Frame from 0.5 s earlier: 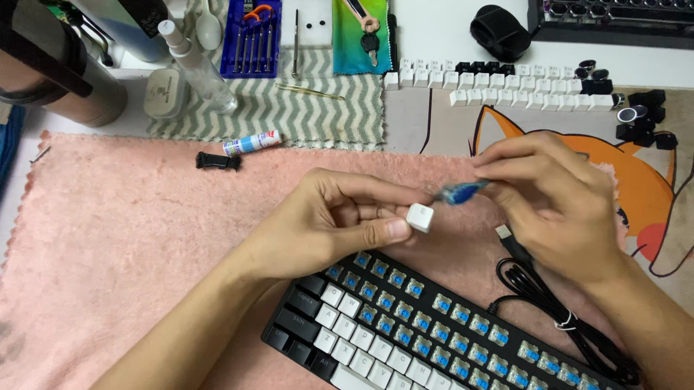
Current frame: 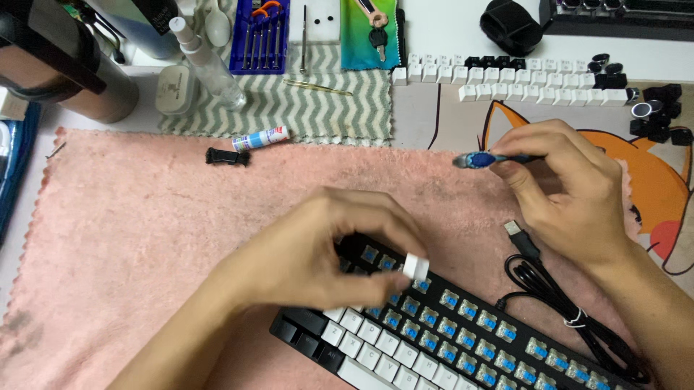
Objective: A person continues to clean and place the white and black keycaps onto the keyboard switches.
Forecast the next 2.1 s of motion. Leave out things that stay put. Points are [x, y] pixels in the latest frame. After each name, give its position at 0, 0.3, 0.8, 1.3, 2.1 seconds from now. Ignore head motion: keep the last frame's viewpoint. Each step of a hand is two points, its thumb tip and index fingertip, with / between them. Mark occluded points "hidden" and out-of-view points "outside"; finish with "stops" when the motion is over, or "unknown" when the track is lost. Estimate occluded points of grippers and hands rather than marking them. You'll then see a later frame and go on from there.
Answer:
blue and gray toothbrush: [507, 159] [506, 154] [537, 133] [500, 91] [479, 177]
white keycap: [415, 266] [375, 315] hidden hidden [363, 326]
white keycap: [467, 93] [467, 93] [467, 93] [468, 95] [421, 193]
left hand: [403, 289]/[422, 267] [357, 331]/[381, 312] [372, 330]/[373, 317] [370, 323]/[397, 286] [418, 206]/[429, 209]
right hand: [494, 157]/[499, 152] [496, 155]/[501, 148] [530, 137]/[532, 129] [474, 105]/[467, 76] [431, 203]/[422, 180]

